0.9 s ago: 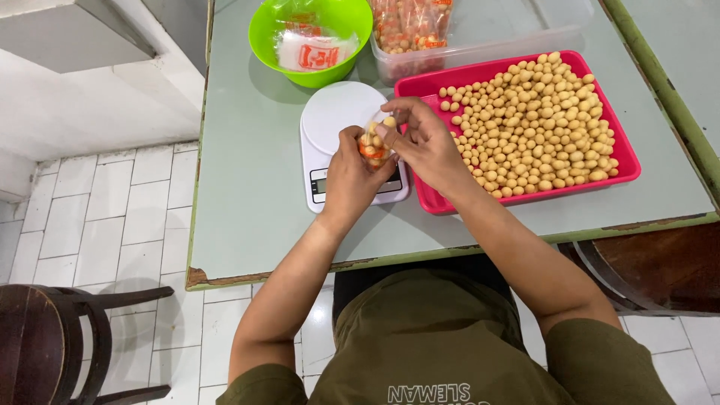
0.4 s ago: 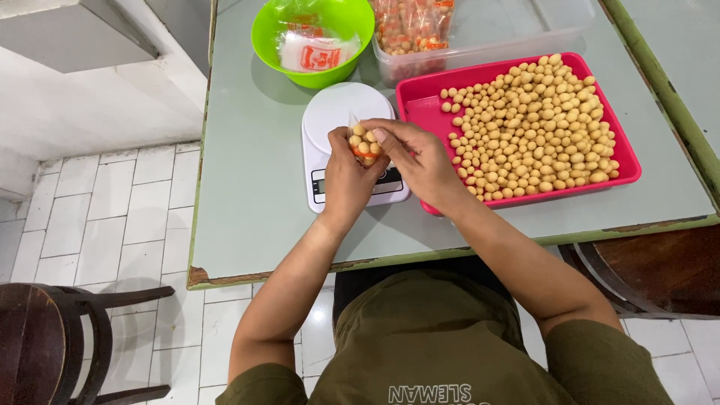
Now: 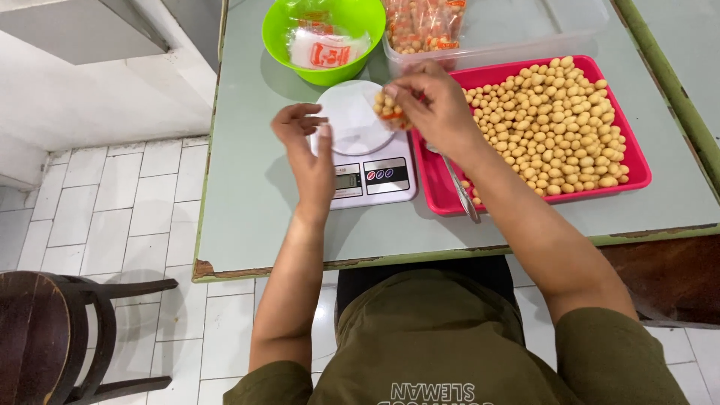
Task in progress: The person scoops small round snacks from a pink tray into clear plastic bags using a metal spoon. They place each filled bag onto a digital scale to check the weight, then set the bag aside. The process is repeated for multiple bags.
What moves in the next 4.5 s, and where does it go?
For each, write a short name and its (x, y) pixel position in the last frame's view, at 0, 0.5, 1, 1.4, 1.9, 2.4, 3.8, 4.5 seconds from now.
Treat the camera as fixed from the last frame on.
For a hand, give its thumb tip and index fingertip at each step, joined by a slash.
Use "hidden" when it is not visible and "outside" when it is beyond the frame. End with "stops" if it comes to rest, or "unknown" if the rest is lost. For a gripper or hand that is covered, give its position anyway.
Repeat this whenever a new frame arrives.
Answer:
small clear plastic bag of round snacks with orange print: (389, 109) (357, 122) (355, 125) (357, 125) (357, 126) (357, 125) (428, 155) (434, 155)
left hand: (322, 125)/(307, 111) (281, 129)/(292, 114) (283, 128)/(295, 114) (284, 128)/(296, 114) (284, 127)/(297, 114) (283, 129)/(297, 115) (430, 183)/(429, 151) (436, 182)/(435, 154)
right hand: (394, 94)/(392, 89) (372, 93)/(377, 100) (379, 100)/(379, 113) (381, 98)/(383, 112) (382, 97)/(384, 112) (387, 102)/(383, 111) (411, 173)/(407, 147) (431, 140)/(421, 133)

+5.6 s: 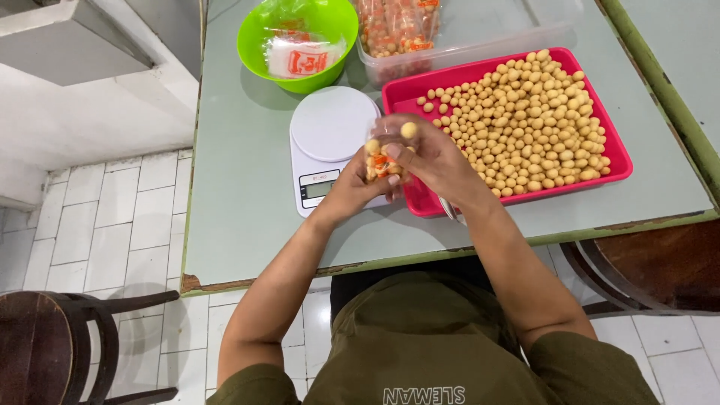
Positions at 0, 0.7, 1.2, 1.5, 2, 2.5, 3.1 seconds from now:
small clear plastic bag of round snacks with orange print: (386, 158) (361, 156) (340, 149) (319, 133) (331, 130) stops
left hand: (398, 180)/(395, 146) (383, 174)/(373, 133) (353, 159)/(345, 136) (261, 134)/(276, 118) (258, 135)/(279, 122) (249, 137)/(277, 121) (244, 141)/(272, 121)
right hand: (387, 150)/(379, 120) (360, 120)/(343, 118) (328, 124)/(322, 121) (308, 107)/(308, 103) (340, 96)/(344, 86) (346, 82)/(349, 85) (349, 81)/(351, 86)

